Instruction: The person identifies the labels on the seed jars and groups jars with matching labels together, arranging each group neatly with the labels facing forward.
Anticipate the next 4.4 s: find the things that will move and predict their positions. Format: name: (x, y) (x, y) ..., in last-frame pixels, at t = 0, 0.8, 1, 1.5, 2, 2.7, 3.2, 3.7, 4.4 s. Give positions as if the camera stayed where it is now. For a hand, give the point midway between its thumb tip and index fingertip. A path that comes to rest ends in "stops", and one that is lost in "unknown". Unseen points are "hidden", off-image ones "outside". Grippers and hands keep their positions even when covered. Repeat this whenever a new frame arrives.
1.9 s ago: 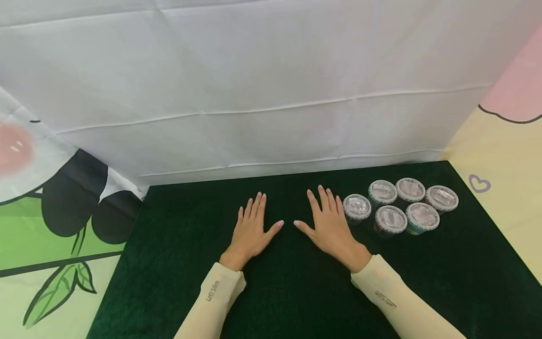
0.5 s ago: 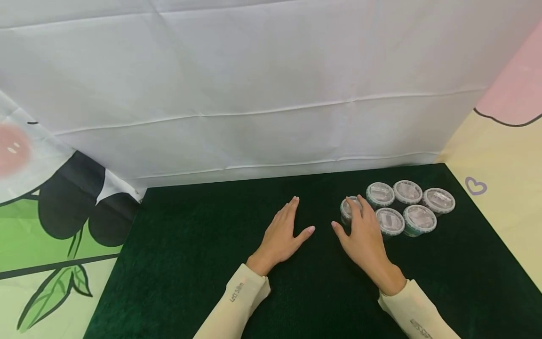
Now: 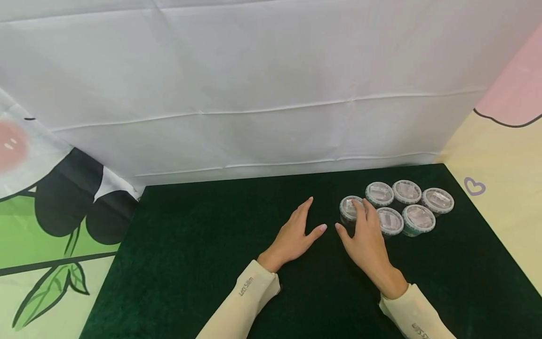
seed jar with purple label: (350, 210) (350, 210) (350, 210) (347, 209) (345, 210) (330, 217) (317, 225) (310, 229) (305, 229)
left hand: (310, 210) (322, 206) (325, 205) (327, 203) (321, 203) (311, 210) (301, 213) (295, 215) (287, 216)
right hand: (338, 213) (340, 212) (340, 212) (341, 211) (339, 210) (328, 210) (318, 213) (311, 215) (305, 219)

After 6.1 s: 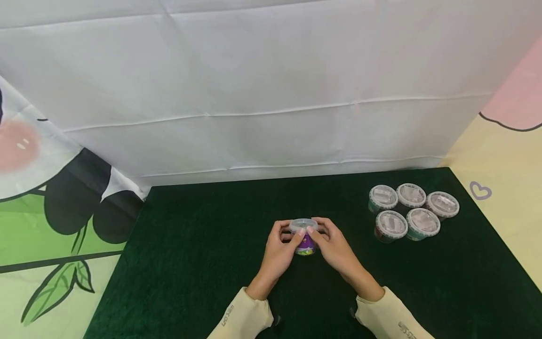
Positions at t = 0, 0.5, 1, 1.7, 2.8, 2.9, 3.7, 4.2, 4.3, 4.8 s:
seed jar with purple label: (304, 236) (304, 239) (302, 241) (301, 241) (299, 239) (299, 240) (302, 243) (296, 241) (293, 240) (273, 235)
left hand: (291, 224) (285, 224) (286, 225) (287, 229) (283, 227) (284, 227) (285, 228) (281, 226) (279, 226) (259, 224)
right hand: (303, 223) (304, 223) (303, 224) (301, 226) (301, 226) (300, 226) (302, 227) (296, 227) (294, 226) (272, 225)

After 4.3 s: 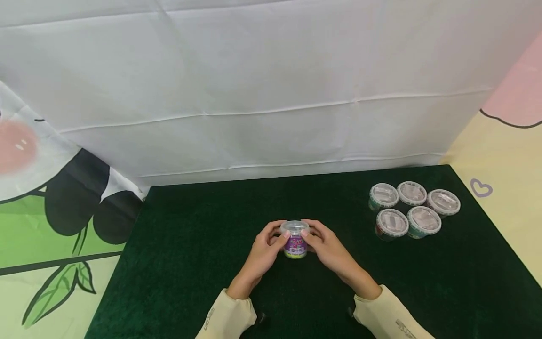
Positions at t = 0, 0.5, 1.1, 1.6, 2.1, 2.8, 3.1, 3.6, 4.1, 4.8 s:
seed jar with purple label: (295, 239) (274, 235) (257, 230) (240, 226) (228, 223) (218, 218) (218, 213) stops
left hand: (280, 225) (260, 224) (242, 224) (225, 221) (214, 220) (205, 215) (205, 211) (205, 208) (206, 208) (192, 207)
right hand: (295, 225) (274, 224) (255, 221) (237, 218) (226, 216) (216, 212) (217, 208) (216, 206) (217, 206) (229, 204)

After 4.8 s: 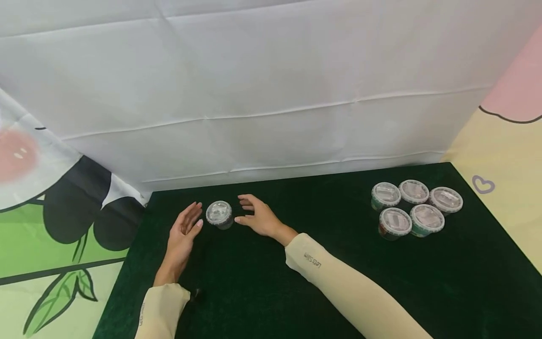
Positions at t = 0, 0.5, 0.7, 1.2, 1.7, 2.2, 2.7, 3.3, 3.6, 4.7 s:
left hand: (193, 210) (198, 212) (204, 214) (229, 218) (248, 220) (261, 222) (276, 224) (292, 226) (302, 228) (325, 231)
right hand: (231, 207) (249, 206) (252, 207) (267, 209) (286, 215) (301, 220) (318, 229) (332, 236) (342, 239) (381, 245)

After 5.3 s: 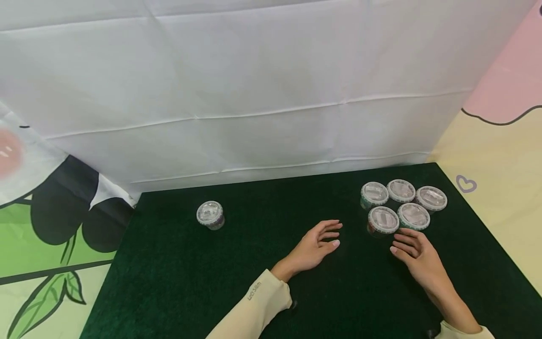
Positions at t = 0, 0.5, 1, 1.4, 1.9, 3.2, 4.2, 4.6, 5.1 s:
seed jar with red label: (383, 222) (383, 222) (383, 222) (383, 222) (383, 222) (357, 226) (327, 233) (318, 235) (306, 238)
left hand: (331, 230) (348, 231) (357, 228) (362, 226) (365, 223) (339, 227) (312, 227) (302, 229) (292, 232)
right hand: (386, 237) (387, 234) (385, 234) (383, 231) (382, 229) (355, 225) (326, 228) (316, 229) (306, 232)

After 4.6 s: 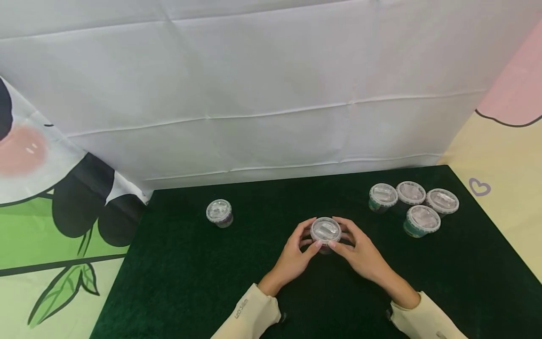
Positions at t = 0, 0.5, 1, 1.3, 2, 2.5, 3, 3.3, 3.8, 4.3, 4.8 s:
seed jar with red label: (325, 234) (313, 238) (308, 241) (308, 242) (306, 243) (302, 243) (298, 243) stops
left hand: (310, 228) (299, 232) (293, 232) (294, 232) (293, 234) (288, 234) (283, 233) (282, 233) (281, 232) (282, 233) (280, 230)
right hand: (324, 229) (313, 232) (308, 232) (308, 232) (305, 233) (299, 233) (296, 233) (295, 233) (294, 232) (293, 233) (296, 229)

